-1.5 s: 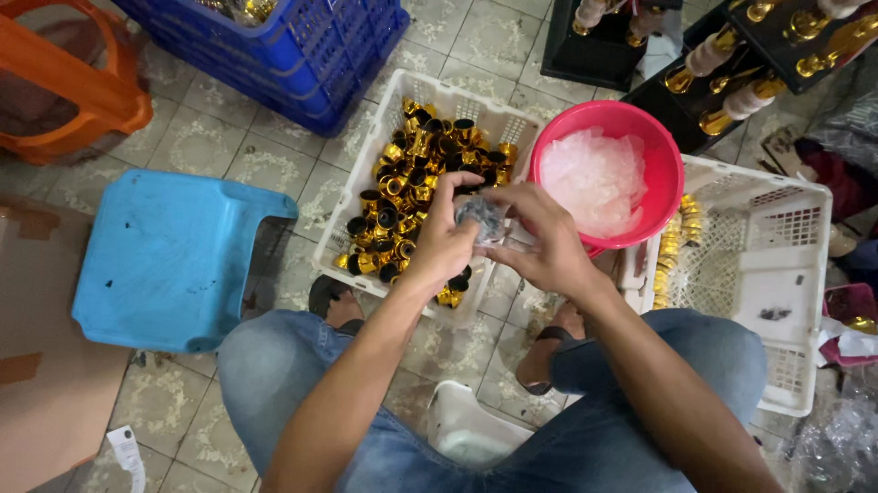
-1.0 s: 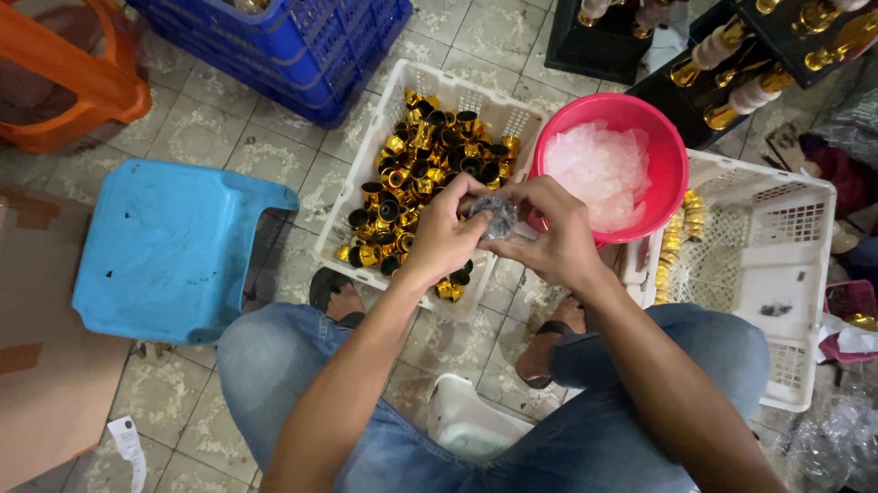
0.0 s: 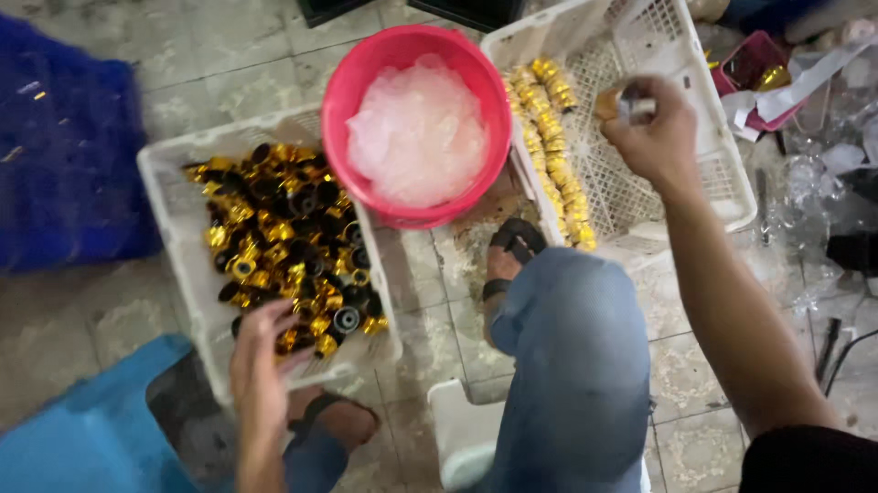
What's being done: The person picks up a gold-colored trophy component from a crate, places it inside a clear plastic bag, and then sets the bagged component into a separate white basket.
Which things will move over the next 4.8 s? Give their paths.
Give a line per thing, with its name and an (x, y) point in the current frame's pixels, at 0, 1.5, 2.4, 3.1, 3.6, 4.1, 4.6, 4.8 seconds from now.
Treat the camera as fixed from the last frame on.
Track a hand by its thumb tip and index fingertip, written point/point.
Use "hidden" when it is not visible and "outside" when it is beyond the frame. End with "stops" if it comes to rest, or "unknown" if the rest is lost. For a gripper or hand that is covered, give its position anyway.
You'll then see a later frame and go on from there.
gold trophy component wrapped in plastic: (624, 105) (555, 113) stops
small clear plastic bag: hidden hidden (372, 182) (223, 331) (166, 340) (269, 260) (250, 337) (243, 356)
left hand: (265, 325)/(285, 304) (264, 313)/(279, 310) (232, 371)/(230, 329) (218, 363)/(196, 378) (178, 418)/(219, 364) (103, 413)/(126, 368) (183, 427)/(133, 383) (162, 414)/(153, 401)
right hand: (603, 112)/(621, 88) (532, 92)/(533, 80) (409, 179)/(415, 164) (327, 247)/(334, 235) (268, 326)/(260, 332) (302, 256)/(310, 255) (302, 290)/(316, 297) (278, 313)/(296, 324)

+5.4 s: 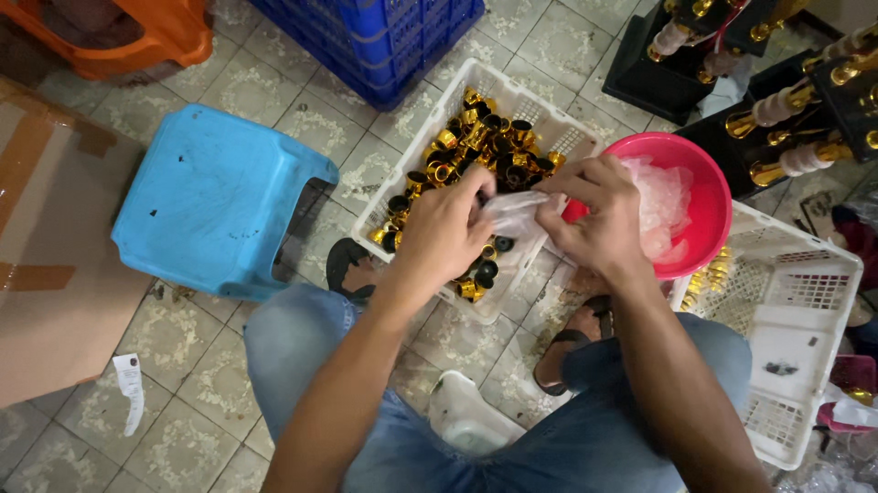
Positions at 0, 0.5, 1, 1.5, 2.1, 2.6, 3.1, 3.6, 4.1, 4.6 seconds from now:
gold and black trophy component: hidden (481, 250) (504, 204) (534, 143) (541, 126) (560, 132) (564, 119) (521, 127) (529, 137) (534, 138)
small clear plastic bag: (516, 212) (436, 157) (416, 128) (483, 109) (538, 103) (553, 109) (593, 148) (550, 149) (563, 140) (538, 140)
left hand: (487, 217)/(493, 198) (400, 195)/(387, 194) (402, 155)/(394, 162) (464, 134)/(463, 145) (510, 129)/(513, 139) (533, 165)/(532, 178) (582, 162)/(571, 158) (540, 135)/(540, 107) (535, 163)/(549, 138) (558, 156)/(547, 96)
right hand: (548, 194)/(538, 189) (475, 259)/(470, 238) (437, 243)/(449, 229) (546, 150)/(543, 144) (559, 134)/(550, 143) (563, 132)/(550, 131) (559, 149)/(563, 152) (537, 187)/(545, 158) (583, 130)/(613, 98) (529, 187)/(521, 167)

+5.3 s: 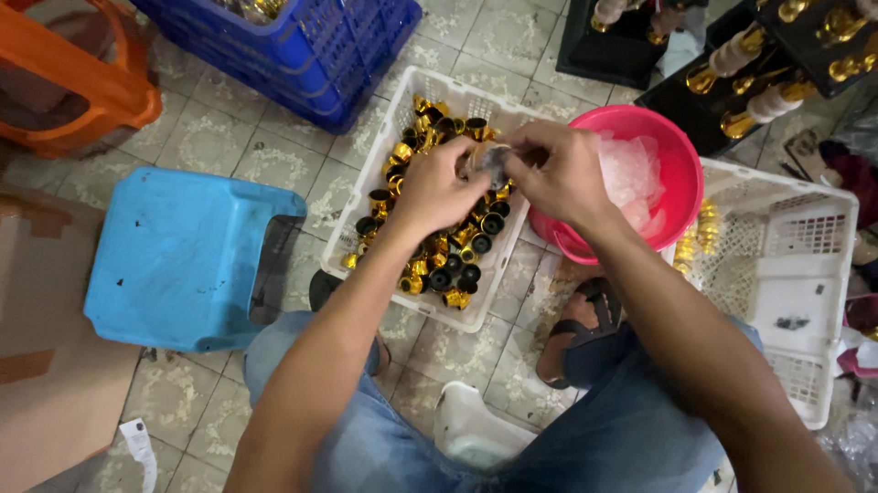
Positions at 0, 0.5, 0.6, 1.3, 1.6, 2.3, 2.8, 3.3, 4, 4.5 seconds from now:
gold and black trophy component: (491, 163) (497, 187) (508, 197) (747, 299) (712, 274) (712, 258) stops
small clear plastic bag: (494, 164) (497, 187) (508, 197) (747, 299) (712, 274) (712, 258) stops
small clear plastic bag: hidden hidden hidden hidden hidden hidden hidden (541, 231) (353, 144) (361, 118)
left hand: (489, 178)/(488, 154) (497, 190)/(488, 198) (502, 192)/(494, 199) (450, 155)/(452, 161) (421, 142)/(410, 160) (415, 177)/(416, 170) (461, 204)/(451, 195) (559, 249)/(534, 235) (345, 169)/(339, 144) (350, 148)/(337, 125)
right hand: (504, 159)/(502, 146) (504, 215)/(501, 162) (512, 221)/(509, 167) (730, 297)/(736, 300) (704, 270)/(708, 280) (731, 223)/(727, 209) (664, 193)/(673, 197) (525, 164)/(537, 221) (437, 179)/(442, 181) (409, 248)/(406, 240)

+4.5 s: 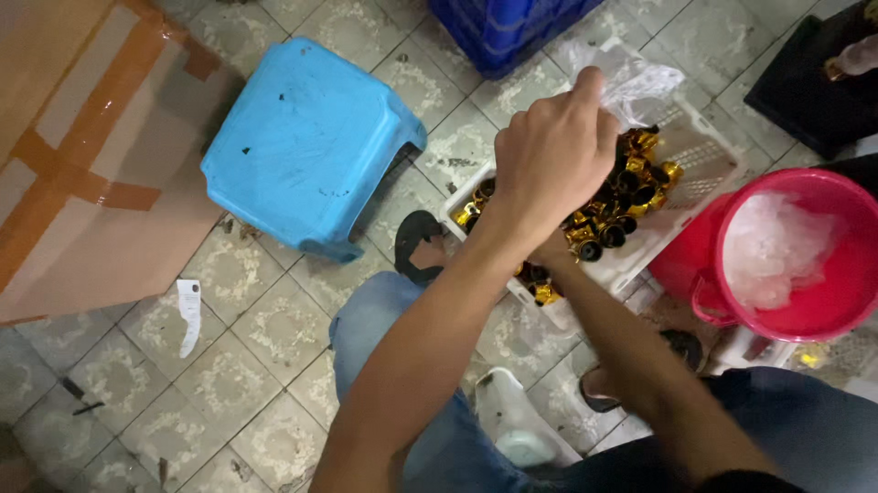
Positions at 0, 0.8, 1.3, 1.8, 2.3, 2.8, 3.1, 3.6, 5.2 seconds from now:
gold and black trophy component: hidden (744, 205) (772, 183) (821, 173) (777, 187) (755, 198) (740, 210) (740, 186) outside
small clear plastic bag: (631, 82) (734, 165) (748, 157) (815, 160) (787, 192) (808, 212) (796, 203) (748, 193) outside
left hand: (598, 111)/(593, 79) (716, 190)/(696, 196) (751, 209)/(742, 215) (780, 208)/(771, 208) (776, 224)/(758, 231) (815, 234)/(790, 159) (787, 248)/(778, 201) (763, 197)/(755, 169) (721, 197)/(702, 164)
right hand: (518, 223)/(515, 213) (762, 215)/(743, 213) (769, 202)/(772, 189) (792, 209)/(817, 181) (748, 235)/(744, 203) (800, 217)/(758, 247) (794, 200)/(850, 191) (738, 236)/(738, 220) outside

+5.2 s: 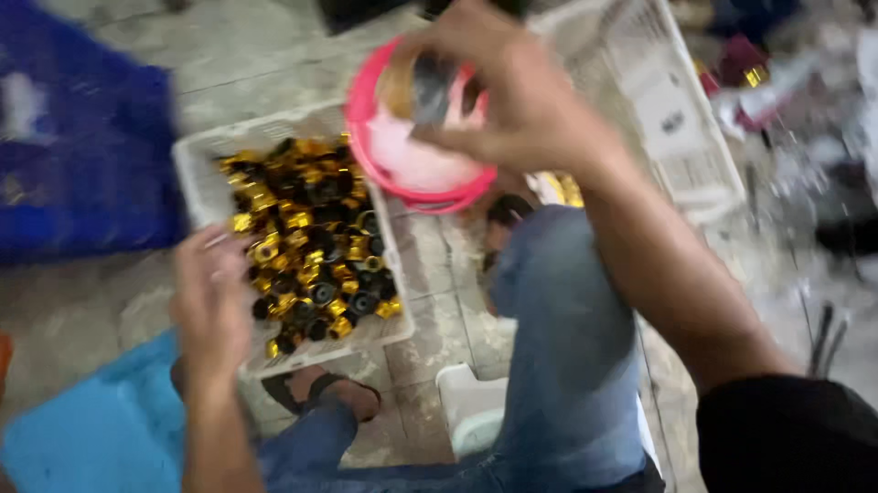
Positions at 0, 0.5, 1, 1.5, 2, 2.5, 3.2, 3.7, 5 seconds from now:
gold and black trophy component: (423, 88) (606, 159) (583, 147) hidden hidden hidden hidden hidden hidden
small clear plastic bag: (423, 88) (606, 159) (583, 147) hidden hidden hidden hidden hidden hidden
small clear plastic bag: hidden hidden hidden hidden hidden hidden hidden (346, 224) (251, 250)
right hand: (422, 134)/(410, 67) (596, 155)/(610, 154) (577, 139)/(591, 139) (564, 99)/(570, 88) (475, 162)/(477, 161) (364, 72)/(378, 85) (447, 92)/(458, 92) (315, 196)/(301, 170) (296, 172)/(255, 148)

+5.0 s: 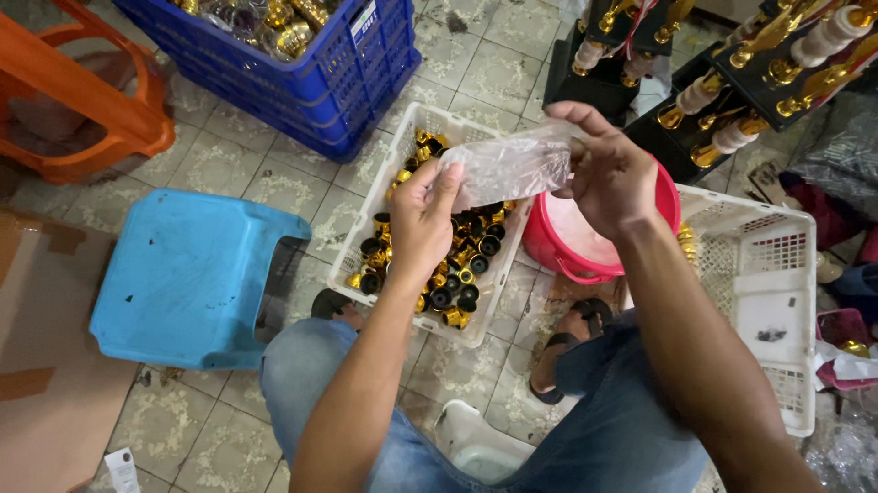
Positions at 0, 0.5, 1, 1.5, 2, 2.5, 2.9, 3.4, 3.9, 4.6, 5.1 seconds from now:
small clear plastic bag: (508, 167) (489, 166) (442, 196) (342, 186) (327, 152) (429, 168) (471, 184) (489, 175) (527, 180) (495, 188) (486, 205)
gold and black trophy component: hidden hidden hidden hidden hidden (448, 196) (482, 205) (486, 191) (490, 176) (471, 198) (468, 199)
left hand: (456, 165)/(471, 182) (462, 164)/(432, 154) (414, 195)/(407, 191) (325, 185)/(314, 177) (326, 156)/(319, 170) (416, 166)/(414, 172) (462, 184)/(472, 181) (525, 206)/(530, 211) (498, 180)/(486, 155) (504, 196)/(493, 182) (485, 209)/(478, 190)
right hand: (588, 137)/(554, 108) (514, 171)/(513, 149) (466, 171)/(472, 158) (427, 224)/(427, 221) (447, 264)/(459, 268) (466, 186)/(459, 185) (493, 203)/(487, 198) (483, 201)/(482, 188) (505, 188)/(500, 179) (491, 210)/(514, 157) (502, 202)/(492, 192)

